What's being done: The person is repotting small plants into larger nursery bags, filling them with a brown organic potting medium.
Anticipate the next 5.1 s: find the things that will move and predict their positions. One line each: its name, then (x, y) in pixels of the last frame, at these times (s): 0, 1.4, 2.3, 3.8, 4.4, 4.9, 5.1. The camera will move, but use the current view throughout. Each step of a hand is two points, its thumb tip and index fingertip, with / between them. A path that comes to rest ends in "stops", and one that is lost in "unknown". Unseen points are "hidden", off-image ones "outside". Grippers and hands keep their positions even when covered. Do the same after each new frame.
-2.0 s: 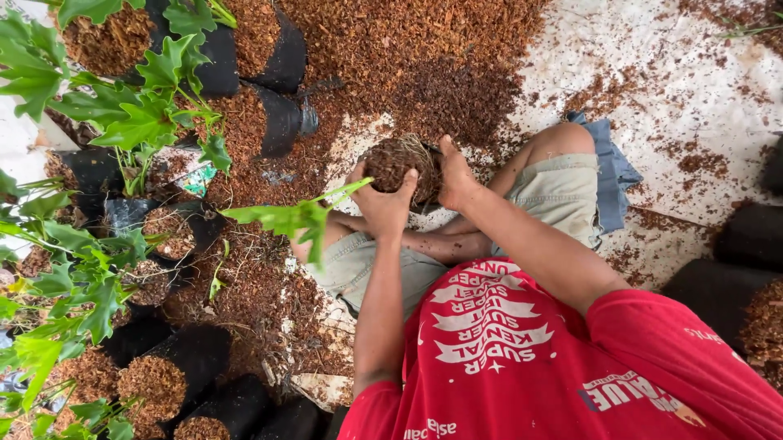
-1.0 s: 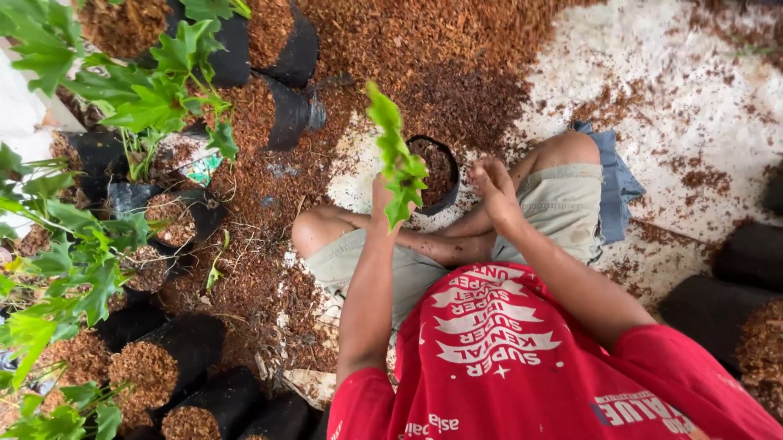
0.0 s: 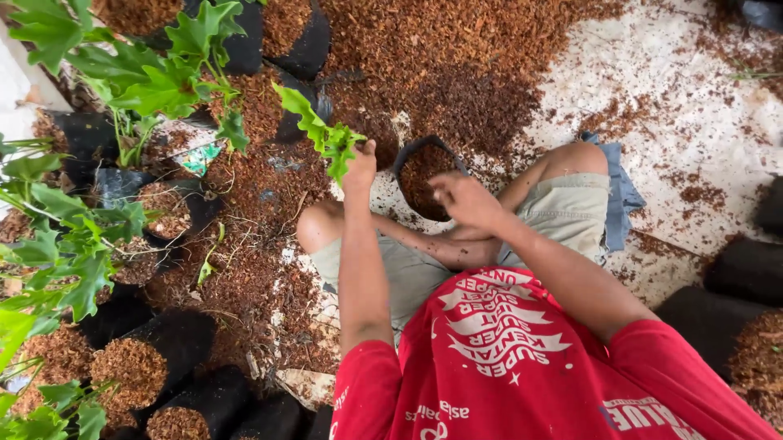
black plastic nursery bag: (429, 177) (428, 170) (436, 174) (449, 178) (448, 174) (446, 178) (447, 182)
left hand: (372, 142)/(362, 154) (409, 177)/(407, 175) (409, 171)/(411, 176) (424, 191)/(413, 196) (406, 184)/(403, 178) (408, 186)/(407, 187) (408, 189)/(406, 186)
right hand: (437, 198)/(432, 189) (443, 189)/(435, 183) (448, 199)/(442, 190) (463, 127)/(450, 93) (448, 208)/(447, 206) (465, 205)/(451, 205) (465, 200)/(451, 199)

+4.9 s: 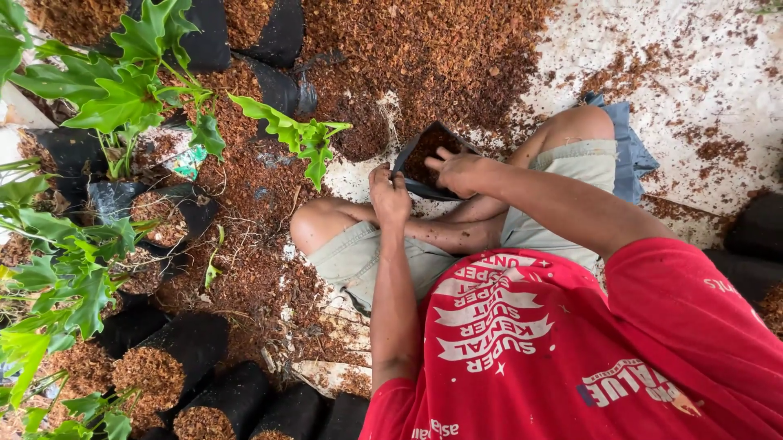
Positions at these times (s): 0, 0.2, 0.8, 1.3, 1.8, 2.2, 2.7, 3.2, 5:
small green plant with root ball: (318, 134) (318, 134) (318, 134) (318, 134) (318, 134) (318, 134) (307, 128) (286, 124) (407, 185)
black plastic nursery bag: (433, 161) (435, 164) (442, 162) (439, 166) (428, 159) (415, 164) (414, 161) (419, 159) (441, 172)
left hand: (396, 174)/(395, 174) (396, 176)/(394, 173) (415, 171)/(416, 166) (406, 176)/(409, 151) (393, 184)/(389, 152) (386, 172)/(375, 157) (341, 121)/(339, 119) (328, 117)/(326, 112) (406, 183)/(415, 168)
right hand: (459, 183)/(445, 184) (459, 177)/(445, 177) (452, 157)/(435, 145) (439, 169)/(433, 143) (470, 147)/(448, 123) (452, 153)/(437, 123) (454, 186)/(451, 170) (436, 163)/(437, 148) (434, 129)/(440, 126)

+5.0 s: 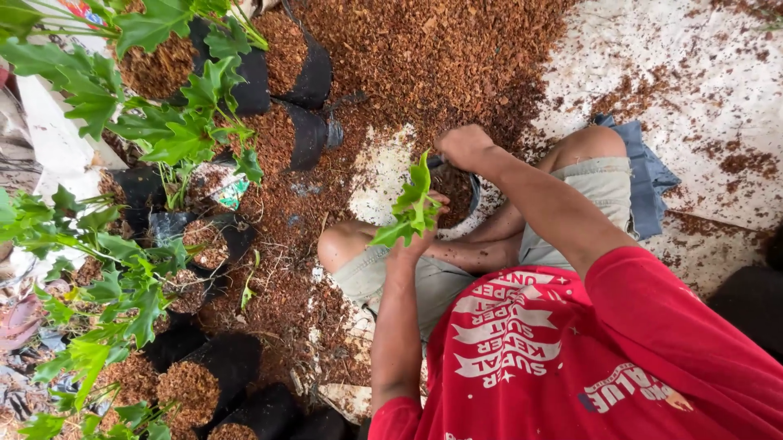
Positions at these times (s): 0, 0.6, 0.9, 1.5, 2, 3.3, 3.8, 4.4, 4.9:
small green plant with root ball: (421, 209) (420, 222) (424, 195) (420, 174) (443, 186) (420, 172) (399, 175) (439, 174) (403, 166)
black plastic nursery bag: (455, 196) (446, 195) (450, 196) (448, 187) (428, 171) (443, 182) (428, 176) (416, 161) (427, 170)
left hand: (421, 207)/(428, 193) (435, 226)/(434, 205) (435, 202)/(437, 188) (442, 197)/(429, 203) (438, 186)/(434, 177) (401, 183)/(388, 176) (411, 168)/(386, 158) (423, 176)/(420, 161) (428, 181)/(404, 157)
right hand: (447, 155)/(452, 152) (439, 147)/(445, 143) (438, 152)/(442, 146) (442, 209)/(452, 184) (453, 215)/(461, 206) (475, 149)/(467, 166) (447, 145)/(449, 136) (431, 163)/(430, 146) (451, 165)/(442, 143)

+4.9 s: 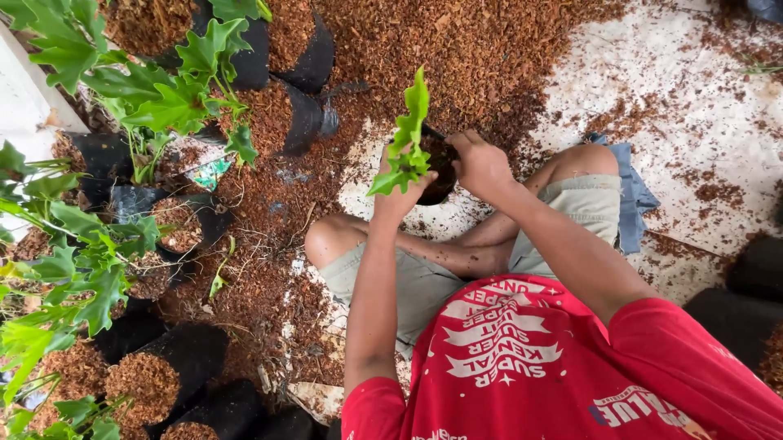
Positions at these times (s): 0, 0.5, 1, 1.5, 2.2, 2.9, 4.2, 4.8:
small green plant with root ball: (412, 156) (415, 154) (415, 154) (415, 154) (388, 139) (390, 146) (417, 162) (410, 145)
left hand: (435, 175)/(414, 148) (339, 183)/(324, 164) (313, 228)/(318, 214) (297, 233)/(285, 224) (411, 135)/(409, 132) (410, 144)/(402, 130) (436, 170)/(444, 149) (387, 116)/(378, 99)
right hand: (457, 163)/(451, 140) (474, 169)/(480, 125) (452, 58)/outside (492, 94)/(480, 70) (448, 121)/(448, 95) (401, 118)/(407, 127) (455, 113)/(464, 82) (421, 95)/(393, 97)

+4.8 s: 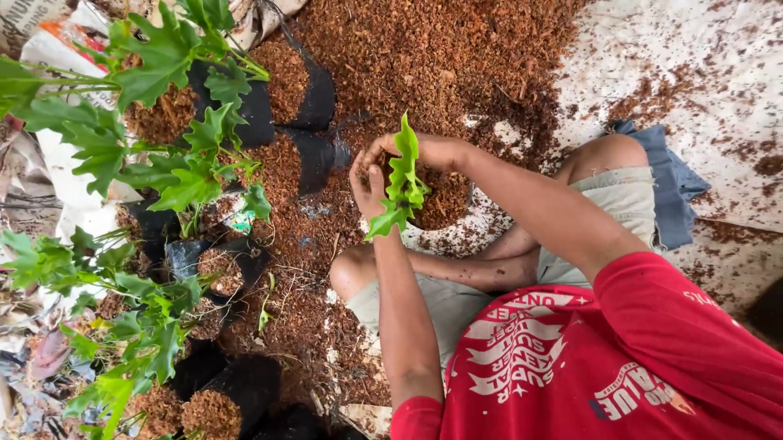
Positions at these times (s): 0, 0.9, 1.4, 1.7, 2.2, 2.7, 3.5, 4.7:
small green plant with root ball: (407, 189) (407, 189) (407, 189) (407, 189) (407, 189) (407, 189) (407, 189) (402, 173)
left hand: (374, 169)/(364, 153) (405, 194)/(383, 164) (406, 200)/(397, 174) (366, 206)/(357, 186) (340, 230)/(331, 216) (372, 194)/(361, 176) (384, 194)/(374, 189) (396, 200)/(385, 197)
right hand: (398, 150)/(375, 152) (422, 204)/(405, 178) (437, 205)/(429, 162) (507, 143)/(551, 96) (478, 160)/(449, 143) (438, 155)/(428, 125) (426, 178)/(424, 146) (449, 174)/(464, 164)

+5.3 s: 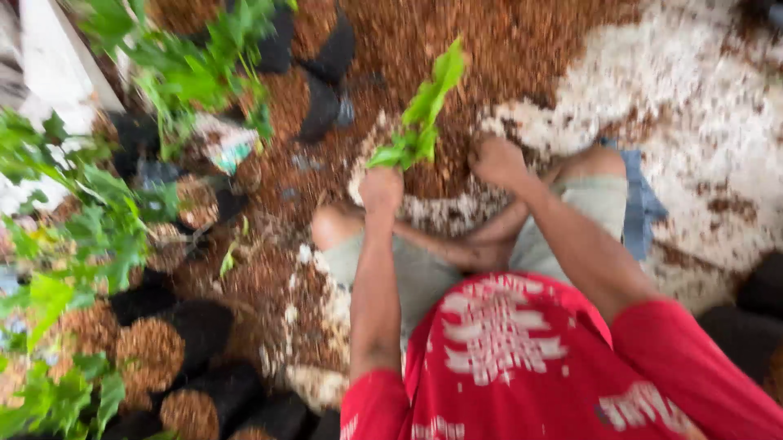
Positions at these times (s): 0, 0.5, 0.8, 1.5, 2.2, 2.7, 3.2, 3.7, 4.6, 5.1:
small green plant with root ball: (420, 132) (419, 148) (417, 150) (416, 159) (430, 161) stops
black plastic nursery bag: (436, 163) (440, 168) (440, 163) (435, 173) (447, 172) (448, 173) (455, 169) (453, 175) (462, 171) (456, 180)
left hand: (398, 169)/(393, 174) (400, 177)/(400, 189) (401, 176)/(398, 177) (399, 173)/(397, 175) (469, 216)/(475, 176) (459, 218)/(462, 191) (485, 222)/(477, 194) (479, 214)/(473, 193) (481, 196)/(468, 157) (484, 220)/(478, 195)
right hand: (469, 155)/(480, 158) (475, 157)/(485, 163) (472, 160)/(485, 165) (468, 153)/(487, 153) (484, 176)/(488, 158) (479, 179)/(486, 163) (482, 174)/(489, 155) (481, 177)/(490, 158) (491, 164)/(497, 147) (494, 166)/(500, 145)

